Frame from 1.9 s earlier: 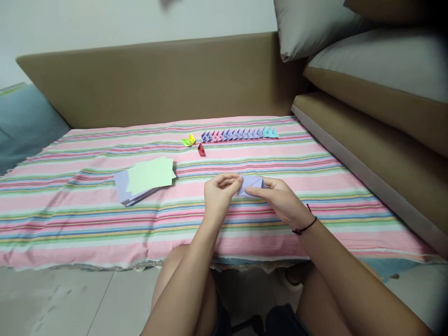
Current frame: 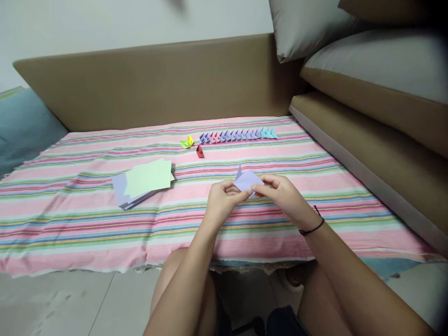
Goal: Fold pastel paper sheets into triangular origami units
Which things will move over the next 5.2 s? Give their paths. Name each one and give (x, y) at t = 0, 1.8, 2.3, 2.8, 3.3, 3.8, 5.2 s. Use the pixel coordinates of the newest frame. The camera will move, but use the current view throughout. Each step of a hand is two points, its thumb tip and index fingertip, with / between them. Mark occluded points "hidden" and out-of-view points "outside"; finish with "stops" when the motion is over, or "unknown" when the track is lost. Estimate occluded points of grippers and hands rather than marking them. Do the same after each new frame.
lavender origami paper: (247, 181) (234, 178) (239, 178) (242, 179) (235, 177) (244, 180) (250, 177)
left hand: (255, 192)/(247, 193) (241, 193)/(234, 189) (240, 191)/(236, 185) (236, 182)/(233, 182) (230, 177)/(232, 172) (240, 181)/(238, 172) (243, 181)/(244, 183)

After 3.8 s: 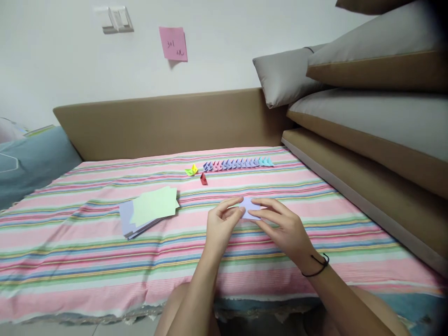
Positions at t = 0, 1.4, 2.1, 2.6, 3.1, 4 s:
lavender origami paper: (249, 207) (254, 204) (256, 204) (254, 206) (257, 206) (258, 218)
left hand: (245, 208)/(243, 200) (248, 208)/(249, 210) (250, 211)/(251, 211) (251, 209)/(248, 202) (251, 211)/(254, 204) (258, 216)/(258, 213)
right hand: (257, 218)/(247, 214) (265, 209)/(264, 209) (266, 211)/(266, 210) (262, 210)/(265, 211) (263, 210)/(268, 211) (259, 213)/(259, 211)

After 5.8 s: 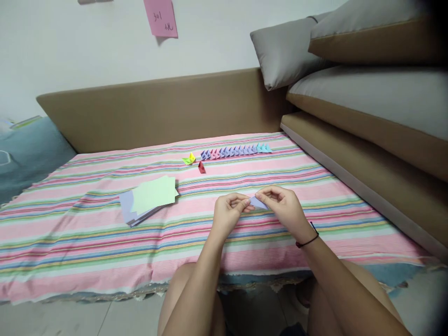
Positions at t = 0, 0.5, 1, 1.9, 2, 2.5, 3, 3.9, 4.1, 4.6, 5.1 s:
lavender origami paper: (257, 202) (253, 206) (252, 210) (246, 204) (247, 202) (249, 204) (250, 196) (251, 197) (252, 197) (248, 204) (244, 198)
left hand: (256, 200)/(253, 201) (259, 210)/(253, 209) (255, 211)/(254, 214) (248, 200)/(245, 199) (248, 200)/(244, 200) (249, 201)/(246, 200) (258, 204)/(252, 204) (252, 204)/(252, 199) (251, 208)/(253, 199) (249, 198)/(247, 198) (245, 194)/(242, 192)
right hand: (257, 195)/(258, 197) (254, 201)/(253, 203) (250, 203)/(249, 207) (248, 203)/(252, 202) (249, 203)/(251, 200) (254, 196)/(251, 201) (257, 192)/(256, 196) (255, 193)/(255, 193) (256, 193)/(256, 192) (248, 202)/(250, 198) (252, 197)/(248, 190)

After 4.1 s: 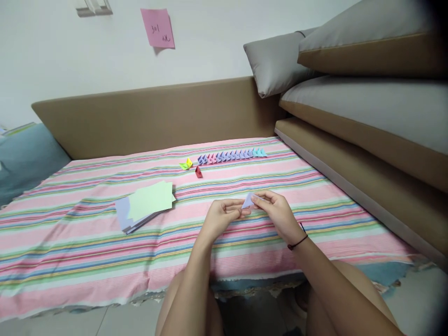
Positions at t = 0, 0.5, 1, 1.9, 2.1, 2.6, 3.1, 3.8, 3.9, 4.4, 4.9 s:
lavender origami paper: (248, 202) (244, 208) (240, 203) (242, 201) (244, 201) (251, 199) (254, 199) (250, 200) (250, 199) (247, 199) (240, 196)
left hand: (247, 213)/(249, 203) (244, 202)/(243, 203) (241, 198)/(238, 197) (244, 201)/(243, 194) (243, 200)/(244, 193) (250, 206)/(249, 192) (248, 207)/(253, 196) (242, 203)/(251, 195) (243, 203)/(250, 194) (241, 200)/(246, 194) (240, 198)/(233, 192)
right hand: (251, 197)/(251, 197) (244, 206)/(245, 203) (247, 201)/(243, 195) (247, 204)/(241, 196) (249, 201)/(243, 195) (255, 203)/(249, 198) (258, 202)/(255, 194) (254, 201)/(252, 194) (255, 201)/(253, 194) (252, 204)/(249, 193) (242, 206)/(244, 190)

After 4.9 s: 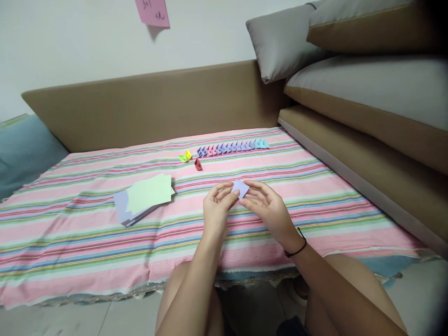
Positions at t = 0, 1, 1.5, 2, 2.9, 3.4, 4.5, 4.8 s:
lavender origami paper: (240, 189) (242, 193) (243, 195) (240, 193) (245, 203) (244, 197) (245, 199) (251, 198)
left hand: (241, 191)/(233, 184) (243, 193)/(239, 187) (246, 194)/(241, 187) (242, 193)/(237, 186) (246, 195)/(245, 196) (250, 198)/(240, 194) (253, 203)/(246, 204) (260, 202)/(252, 206)
right hand: (242, 200)/(245, 183) (247, 195)/(246, 192) (248, 193)/(249, 198) (248, 192)/(248, 193) (246, 193)/(247, 200) (247, 190)/(249, 196) (246, 190)/(245, 193) (252, 188)/(251, 195)

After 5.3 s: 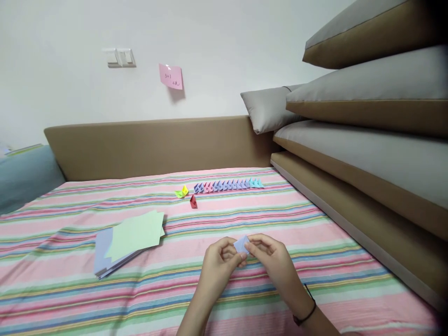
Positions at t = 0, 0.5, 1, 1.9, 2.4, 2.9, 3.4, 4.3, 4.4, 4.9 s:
lavender origami paper: (242, 245) (245, 250) (248, 249) (249, 248) (250, 247) (246, 250) (246, 258) (243, 255) (244, 258) (242, 251)
left hand: (250, 252)/(244, 248) (245, 246)/(244, 245) (245, 249)/(245, 251) (242, 243)/(244, 242) (236, 243)/(236, 239) (243, 257)/(242, 260) (241, 262)/(241, 268) (246, 255)/(248, 260) (249, 261)/(250, 262) (248, 253)/(248, 251)
right hand: (246, 243)/(244, 242) (247, 244)/(245, 247) (247, 249)/(246, 248) (256, 248)/(251, 234) (262, 242)/(260, 230) (260, 258)/(253, 252) (259, 259)/(250, 264) (251, 254)/(248, 233) (251, 252)/(248, 233) (251, 251)/(248, 244)

